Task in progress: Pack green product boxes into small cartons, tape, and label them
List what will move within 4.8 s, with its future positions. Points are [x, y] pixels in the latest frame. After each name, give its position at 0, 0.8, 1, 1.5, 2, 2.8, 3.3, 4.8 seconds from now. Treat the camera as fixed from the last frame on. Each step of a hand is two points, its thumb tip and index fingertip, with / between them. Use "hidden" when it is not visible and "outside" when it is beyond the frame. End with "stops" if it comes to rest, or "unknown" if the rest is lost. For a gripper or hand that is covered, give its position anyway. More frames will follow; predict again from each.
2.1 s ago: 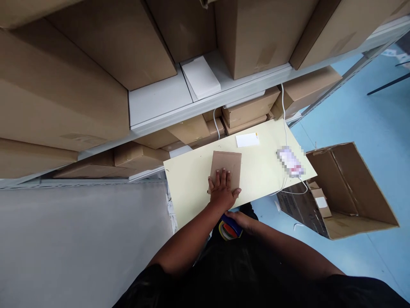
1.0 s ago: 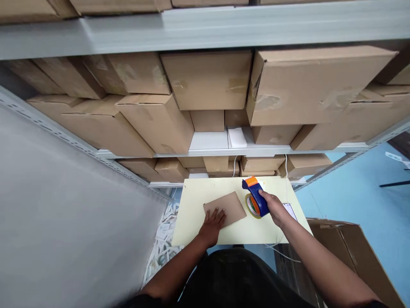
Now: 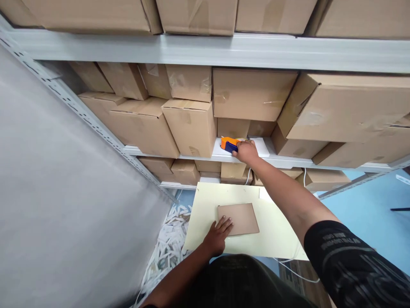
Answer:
white adhesive label: [268, 194] [268, 194] [268, 194] [268, 194] [268, 194] [268, 194] [268, 193] [253, 190]
left hand: [220, 243]/[233, 225] [226, 232]/[223, 222] [226, 229]/[225, 223] [224, 226]/[225, 219] [233, 204]/[235, 204] [262, 195]/[263, 197] [262, 196]/[262, 196] [253, 184]/[252, 187]
right hand: [233, 151]/[238, 148] [253, 228]/[252, 223] [257, 223]/[254, 223] [261, 219]/[261, 218] [267, 236]/[263, 238] [283, 237]/[278, 241] [281, 228]/[276, 232] [262, 197]/[259, 188]

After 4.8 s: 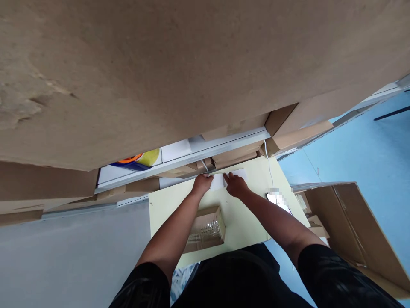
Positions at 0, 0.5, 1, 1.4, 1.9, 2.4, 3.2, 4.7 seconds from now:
white adhesive label: [217, 181] [197, 192] [198, 222] [182, 263] [177, 286] [187, 269] [163, 278] [177, 255]
left hand: [213, 176]/[213, 179] [189, 191]/[189, 195] [175, 237]/[183, 235] [133, 306]/[148, 292] outside outside outside [133, 293]/[141, 288]
right hand: [229, 185]/[225, 174] [229, 186]/[226, 173] [197, 223]/[195, 217] [159, 294]/[169, 274] outside/[161, 302] [172, 291]/[182, 274] [167, 289]/[171, 292] [176, 292]/[182, 284]

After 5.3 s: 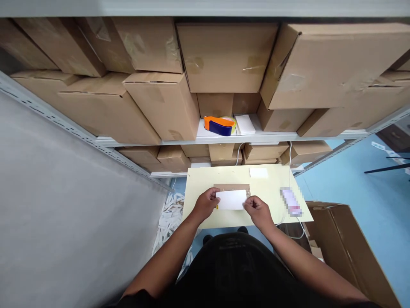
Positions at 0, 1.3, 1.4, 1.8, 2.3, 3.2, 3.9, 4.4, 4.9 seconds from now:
small brown cardboard carton: [231, 193] [232, 195] [232, 195] [230, 194] [233, 178] [333, 198] [317, 229] stops
white adhesive label: [231, 200] [232, 196] [231, 195] [231, 194] [237, 178] [360, 201] [378, 250] [378, 250] hidden
left hand: [220, 199]/[220, 193] [222, 193]/[223, 186] [221, 193]/[221, 186] [222, 197]/[219, 196] [227, 180]/[223, 180] [350, 185]/[339, 188] [402, 213]/[387, 214] [338, 196]/[328, 198] [268, 218]/[269, 222]
right hand: [244, 203]/[246, 206] [243, 198]/[240, 194] [244, 198]/[242, 194] [245, 196]/[246, 196] [261, 176]/[257, 182] outside/[381, 226] outside [384, 226]/[374, 230] [314, 206]/[310, 210]

